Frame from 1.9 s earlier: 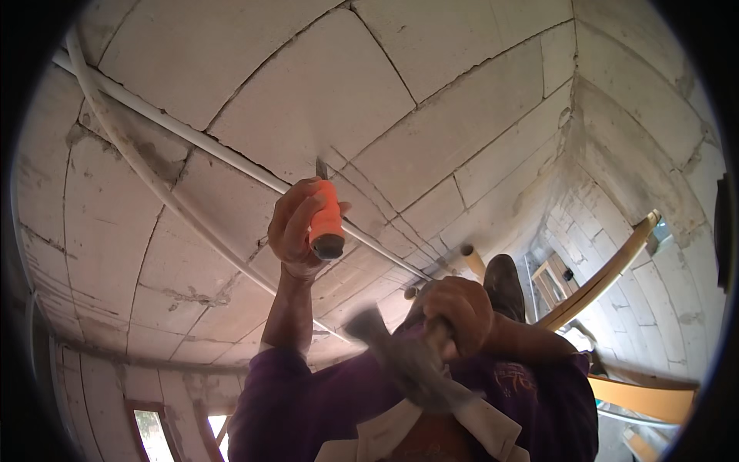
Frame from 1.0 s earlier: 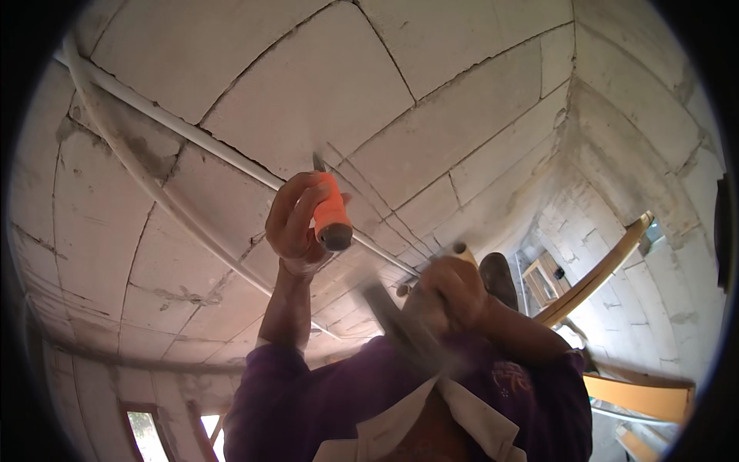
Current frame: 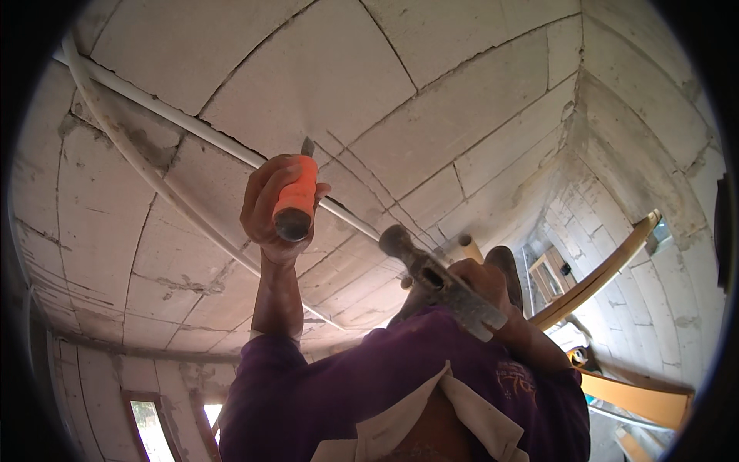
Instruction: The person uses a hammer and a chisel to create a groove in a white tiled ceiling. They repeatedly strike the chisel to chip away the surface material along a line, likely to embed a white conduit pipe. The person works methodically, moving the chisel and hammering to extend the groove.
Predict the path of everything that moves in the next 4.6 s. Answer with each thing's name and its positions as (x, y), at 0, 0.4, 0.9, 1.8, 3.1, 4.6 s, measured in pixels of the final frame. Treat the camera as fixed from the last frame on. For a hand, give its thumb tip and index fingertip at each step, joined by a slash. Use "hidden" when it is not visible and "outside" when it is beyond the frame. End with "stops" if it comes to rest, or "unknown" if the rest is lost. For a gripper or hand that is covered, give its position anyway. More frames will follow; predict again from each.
orange-handled chisel: (298, 194) (304, 192) (314, 181) (298, 166) (305, 171) (237, 150)
claw hammer: (441, 284) (388, 337) (356, 282) (393, 252) (357, 269) (458, 230)
left hand: (329, 186)/(299, 168) (336, 186)/(307, 168) (344, 181)/(315, 159) (327, 165)/(297, 144) (335, 169)/(306, 149) (273, 150)/(236, 134)
right hand: (442, 301)/(445, 289) (405, 339)/(418, 294) (387, 300)/(415, 269) (408, 268)/(427, 243) (384, 276)/(405, 250) (440, 255)/(452, 248)

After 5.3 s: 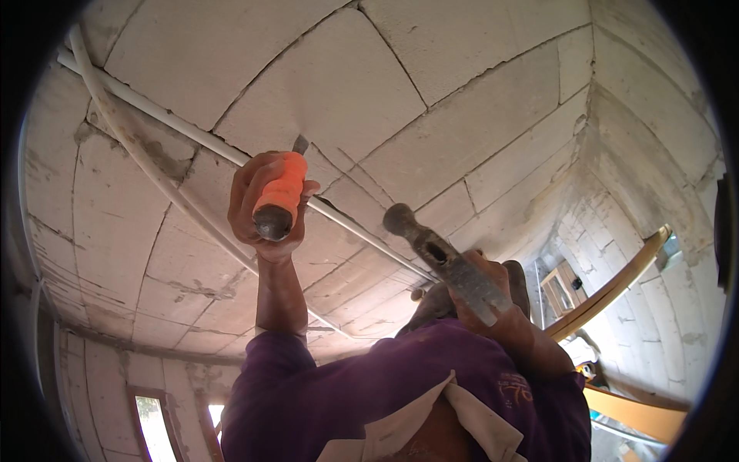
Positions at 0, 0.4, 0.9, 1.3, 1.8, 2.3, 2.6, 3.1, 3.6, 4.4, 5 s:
orange-handled chisel: (284, 189) (294, 182) (293, 182) (287, 176) (276, 175) (297, 199) (298, 196) (298, 189) (303, 189) (339, 215) (340, 203)
claw hammer: (448, 263) (328, 292) (333, 323) (307, 322) (320, 286) (356, 313) (357, 315) (323, 341) (328, 324) (447, 279) (417, 293)
left hand: (318, 180)/(284, 163) (327, 179)/(291, 156) (324, 175)/(294, 156) (318, 169)/(289, 151) (305, 167)/(283, 150) (327, 190)/(297, 174) (327, 185)/(299, 172) (325, 179)/(297, 165) (331, 182)/(301, 163) (368, 212)/(346, 199) (366, 200)/(343, 183)
right hand: (436, 299)/(444, 284) (368, 305)/(404, 260) (368, 309)/(403, 266) (367, 332)/(410, 286) (377, 310)/(411, 273) (396, 330)/(424, 292) (395, 332)/(422, 292) (384, 338)/(422, 292) (389, 335)/(415, 287) (448, 302)/(457, 284) (435, 311)/(449, 289)

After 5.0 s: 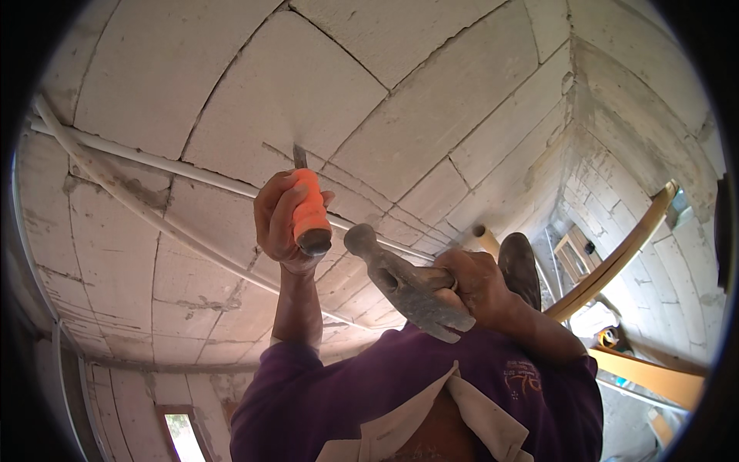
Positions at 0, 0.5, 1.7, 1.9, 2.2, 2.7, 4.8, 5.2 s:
orange-handled chisel: (308, 206) (307, 205) (309, 191) (318, 197) (315, 189) (225, 185) (299, 181) (243, 182)
claw hammer: (404, 284) (390, 310) (373, 279) (412, 320) (385, 274) (497, 231) (381, 266) (491, 244)
left hand: (335, 197)/(307, 185) (333, 201)/(304, 185) (334, 189)/(307, 175) (338, 187)/(310, 171) (341, 187)/(311, 172) (256, 182)/(224, 171) (327, 174)/(294, 160) (272, 174)/(240, 163)
right hand: (423, 301)/(439, 277) (411, 322)/(431, 281) (414, 284)/(423, 264) (411, 279)/(423, 259) (409, 278)/(428, 259) (485, 259)/(479, 258) (400, 275)/(424, 248) (456, 270)/(467, 259)

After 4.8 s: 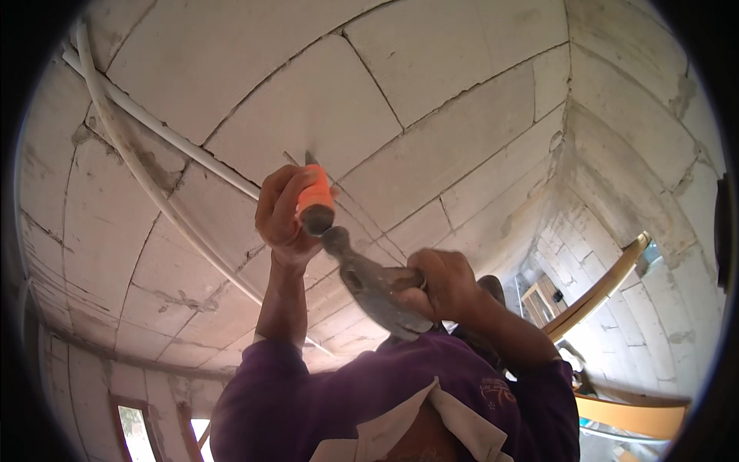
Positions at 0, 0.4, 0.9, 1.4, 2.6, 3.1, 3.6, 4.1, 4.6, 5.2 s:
orange-handled chisel: (315, 194) (264, 184) (266, 191) (295, 193) (341, 189) (346, 181) (272, 184) (337, 190) (348, 175) (356, 157)
claw hammer: (376, 284) (476, 274) (479, 269) (437, 297) (489, 286) (460, 247) (516, 254) (489, 272) (498, 282) (483, 234)
left hand: (340, 193)/(316, 174) (293, 182)/(267, 165) (297, 186)/(266, 167) (319, 188)/(292, 166) (336, 186)/(325, 172) (337, 174)/(324, 158) (298, 188)/(262, 159) (348, 187)/(326, 174) (348, 170)/(337, 162) (355, 162)/(342, 146)
right hand: (393, 293)/(416, 272) (444, 293)/(453, 286) (457, 300)/(454, 289) (438, 302)/(450, 288) (421, 278)/(432, 286) (431, 271)/(449, 266) (499, 280)/(479, 271) (483, 307)/(458, 286) (464, 315)/(470, 282) (473, 294)/(466, 264)

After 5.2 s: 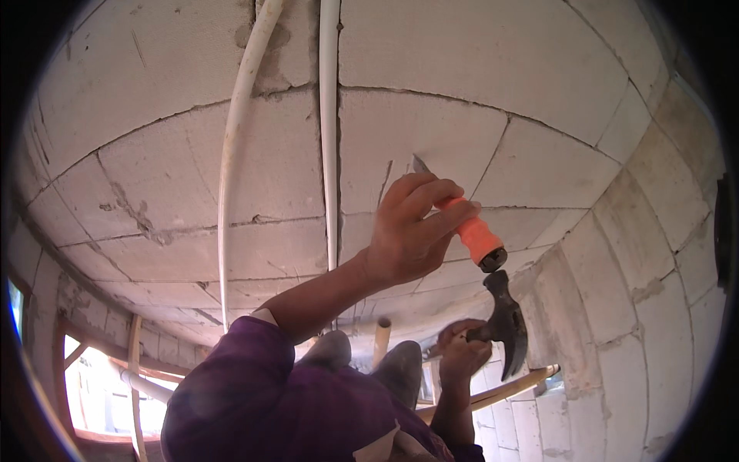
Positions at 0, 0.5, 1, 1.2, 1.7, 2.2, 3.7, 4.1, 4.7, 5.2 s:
orange-handled chisel: (464, 222) (464, 224) (442, 241) (442, 239) (444, 231) (458, 223) (446, 224) (466, 210) (467, 205) (435, 218)
claw hammer: (499, 326) (487, 328) (510, 370) (509, 359) (490, 356) (519, 396) (509, 334) (528, 406) (524, 392) (542, 330)
left hand: (451, 221)/(469, 210) (450, 219)/(468, 206) (440, 237)/(454, 233) (433, 235)/(454, 233) (435, 222)/(453, 220) (450, 215)/(463, 208) (443, 214)/(457, 214) (457, 201)/(471, 191) (447, 192)/(471, 181) (433, 208)/(448, 206)
right hand: (482, 366)/(464, 339) (477, 372)/(465, 335) (484, 375)/(461, 348) (489, 372)/(462, 346) (481, 378)/(453, 346) (485, 384)/(469, 343) (499, 356)/(465, 342) (495, 393)/(477, 348) (483, 374)/(475, 327) (517, 350)/(493, 325)

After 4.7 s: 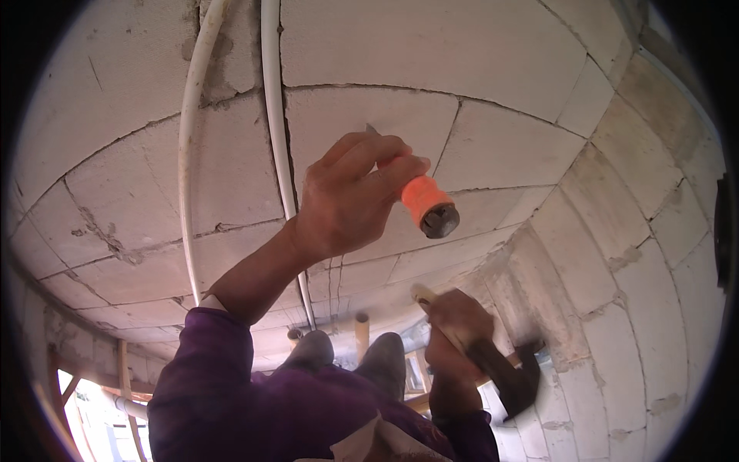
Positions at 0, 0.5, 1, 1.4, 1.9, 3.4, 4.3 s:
orange-handled chisel: (416, 189) (386, 206) (397, 201) (403, 196) (408, 188) (405, 181) (405, 180)
claw hammer: (501, 370) (513, 306) (507, 298) (503, 299) (514, 306) (490, 289) (521, 311)
left hand: (396, 178)/(417, 164) (383, 196)/(396, 192) (391, 187)/(404, 184) (398, 185)/(411, 180) (399, 177)/(412, 168) (395, 171)/(411, 162) (399, 171)/(412, 164)
right hand: (454, 356)/(442, 310) (488, 328)/(462, 306) (497, 324)/(462, 311) (494, 329)/(457, 313) (494, 341)/(465, 312) (454, 309)/(455, 303) (507, 341)/(472, 316)

